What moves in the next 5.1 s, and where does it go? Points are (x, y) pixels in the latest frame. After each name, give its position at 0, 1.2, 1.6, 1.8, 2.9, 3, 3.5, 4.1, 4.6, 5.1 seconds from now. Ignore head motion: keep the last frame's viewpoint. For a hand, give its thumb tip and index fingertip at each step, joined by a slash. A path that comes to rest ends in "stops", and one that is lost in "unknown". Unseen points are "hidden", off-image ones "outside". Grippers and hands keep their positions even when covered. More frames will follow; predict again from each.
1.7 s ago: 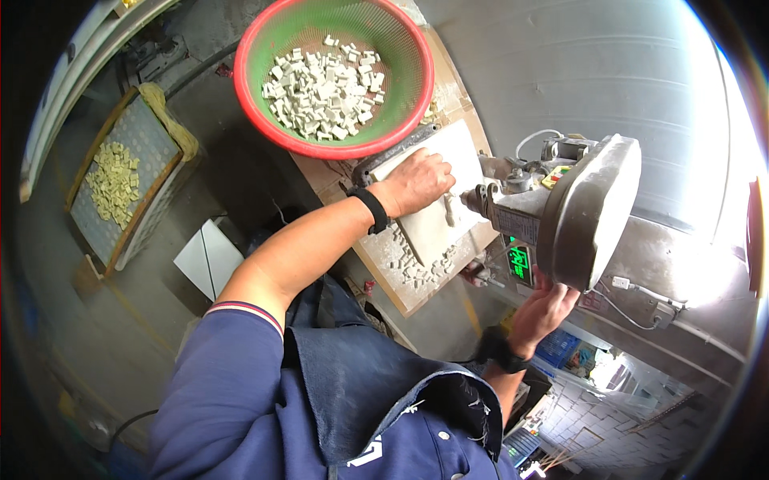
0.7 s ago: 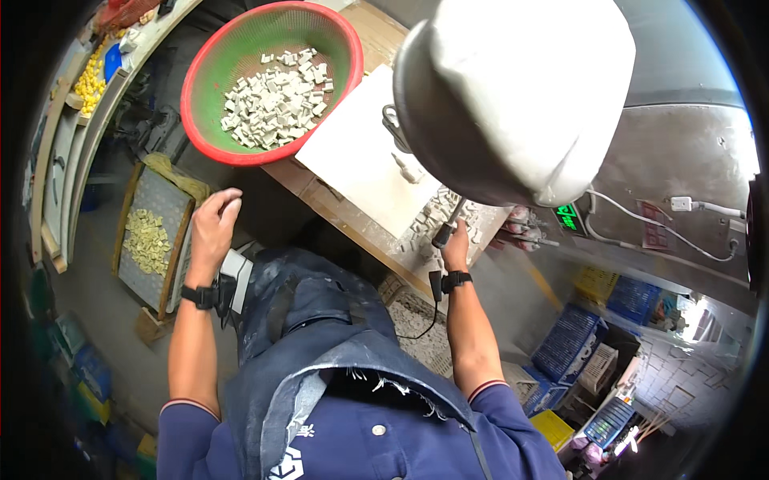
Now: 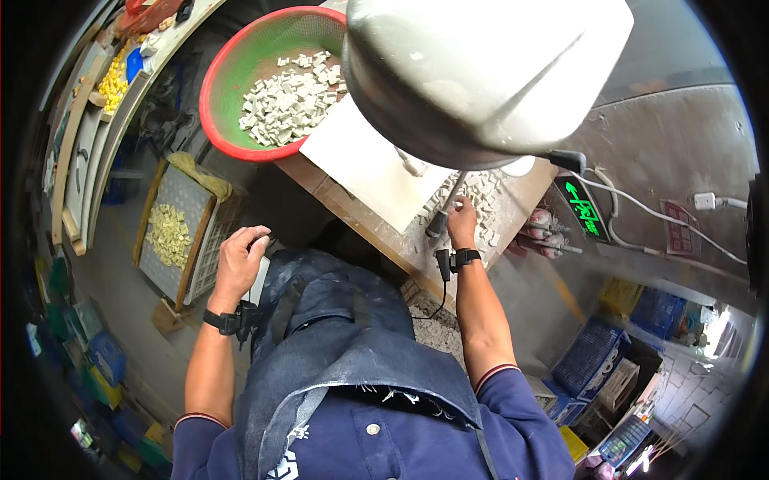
drill press feed lever with black knobs: (445, 209) (445, 209) (445, 209) (445, 209) (472, 214) (472, 215) (474, 217) (460, 208) (458, 204) (451, 194)
small white block: (458, 204) (387, 263) (375, 245) (361, 202) hidden hidden hidden hidden hidden hidden
left hand: (263, 240)/(265, 230) (370, 276)/(378, 260) (360, 252)/(366, 236) (351, 210)/(355, 193) (391, 147)/(393, 141) (392, 148)/(393, 141) (386, 140)/(392, 140) stops
right hand: (448, 209)/(453, 199) (389, 272)/(394, 250) (377, 257)/(385, 237) (393, 254)/(400, 237) (630, 198)/(618, 165) (616, 190)/(615, 165) (585, 190)/(599, 166) (578, 194)/(592, 170) (593, 201)/(593, 170) (575, 204)/(585, 177)

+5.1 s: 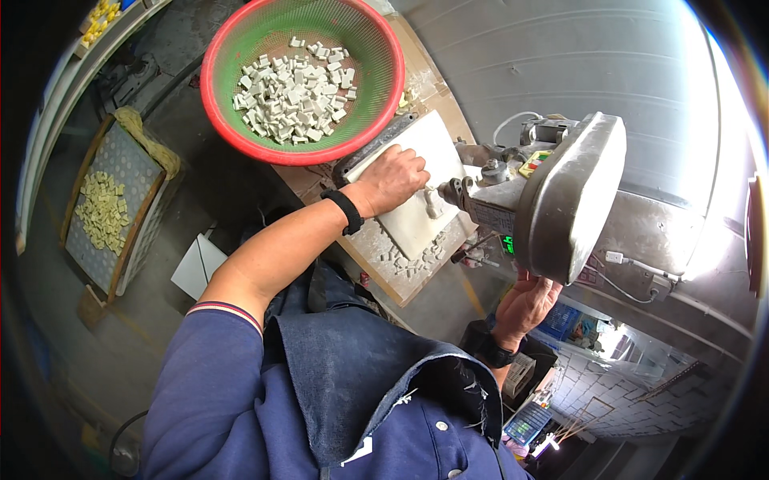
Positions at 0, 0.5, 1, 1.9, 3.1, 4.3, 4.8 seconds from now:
drill press feed lever with black knobs: (472, 247) (473, 241) (475, 236) (481, 230) (473, 235) (479, 260) (479, 260)
left hand: (415, 179)/(418, 180) (416, 180)/(418, 182) (415, 178)/(416, 181) (418, 179)/(417, 181) (414, 177)/(416, 179) (250, 197)/(252, 182) (199, 243)/(200, 233)
right hand: (550, 273)/(556, 256) (534, 283)/(529, 274) (517, 284)/(515, 274) (488, 285)/(497, 274) (506, 279)/(515, 269) (403, 266)/(403, 261) (364, 248)/(375, 249)

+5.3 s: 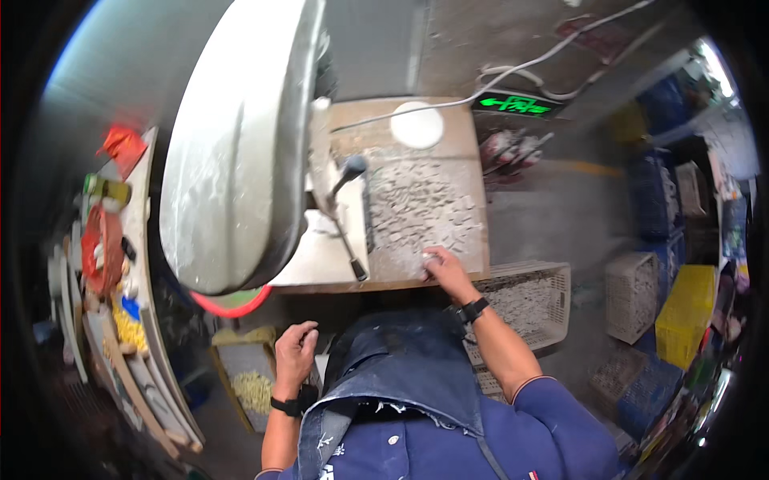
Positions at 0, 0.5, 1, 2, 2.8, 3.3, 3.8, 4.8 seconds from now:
drill press feed lever with black knobs: (350, 252) (350, 252) (350, 252) (350, 252) (350, 252) (350, 252) (333, 270) (366, 247)
small white block: (427, 256) (363, 309) (358, 303) hidden hidden (268, 292) (305, 247) hidden
left hand: (314, 334)/(313, 327) (364, 312)/(366, 297) (361, 279)/(362, 268) (383, 238)/(387, 229) (306, 304)/(307, 298) (265, 299)/(263, 293) (304, 256)/(298, 248) (307, 232)/(311, 228)
right hand: (426, 264)/(422, 254) (370, 318)/(373, 312) (373, 316)/(376, 310) (351, 311)/(356, 299) (374, 300)/(372, 290) (416, 212)/(409, 202) (405, 149)/(399, 128) (419, 153)/(405, 116)

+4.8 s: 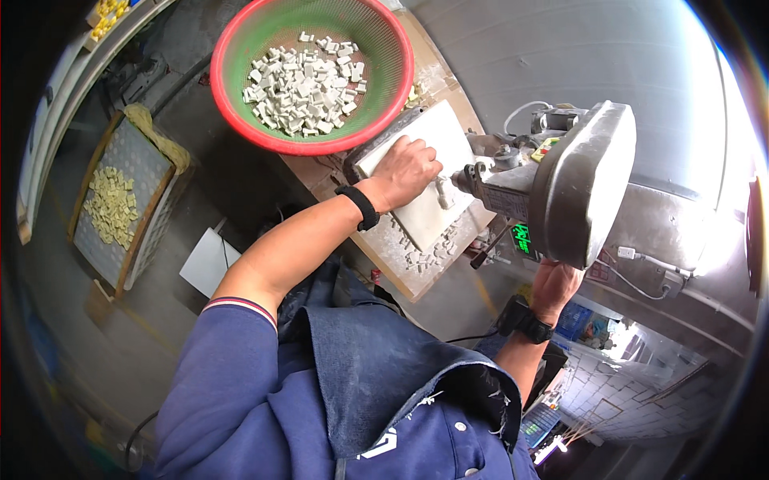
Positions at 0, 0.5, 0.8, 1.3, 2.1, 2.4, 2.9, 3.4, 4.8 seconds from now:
drill press feed lever with black knobs: (489, 248) (486, 245) (484, 244) (482, 243) (483, 242) (482, 241) (483, 240) (482, 237) (479, 232)
right hand: (559, 250)/(572, 232) (576, 254)/(578, 237) (571, 254)/(575, 241) (568, 257)/(573, 242) (569, 256)/(574, 243) (567, 255)/(572, 241) (565, 257)/(570, 244) (565, 259)/(569, 244) (552, 265)/(547, 257)

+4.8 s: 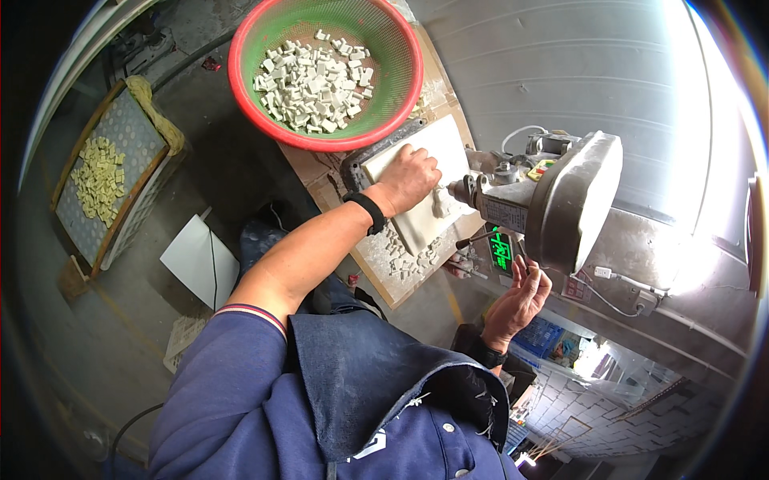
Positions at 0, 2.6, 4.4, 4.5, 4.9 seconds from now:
drill press feed lever with black knobs: (475, 239) (489, 228) (479, 259) stops
right hand: (537, 275)/(533, 268) (484, 276)/(493, 268) (392, 239)/(401, 239) (400, 242)/(404, 240) (409, 244)/(408, 246)

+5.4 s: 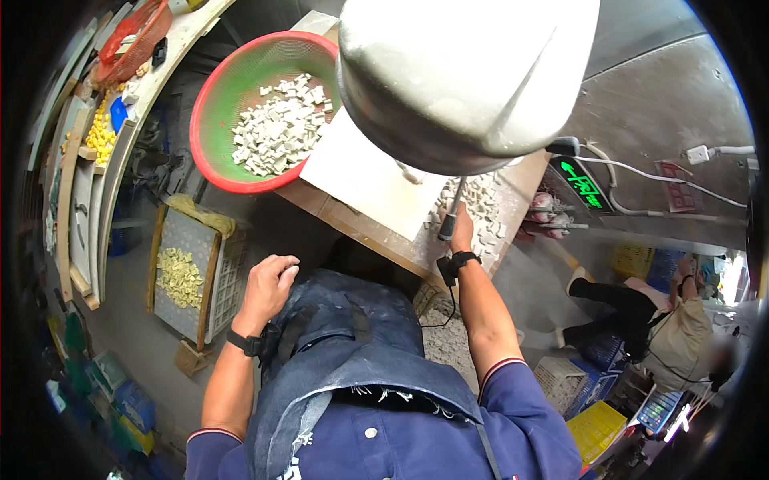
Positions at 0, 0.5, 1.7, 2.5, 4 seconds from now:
small white block: hidden hidden (388, 253) (375, 161) hidden
left hand: (292, 270)/(294, 263) (306, 269)/(308, 260) (380, 261)/(383, 253) (365, 171)/(363, 158) (381, 154)/(388, 152)
right hand: (442, 213)/(454, 205) (449, 218)/(452, 220) (397, 265)/(403, 253) (534, 225)/(528, 215) (598, 158)/(586, 125)

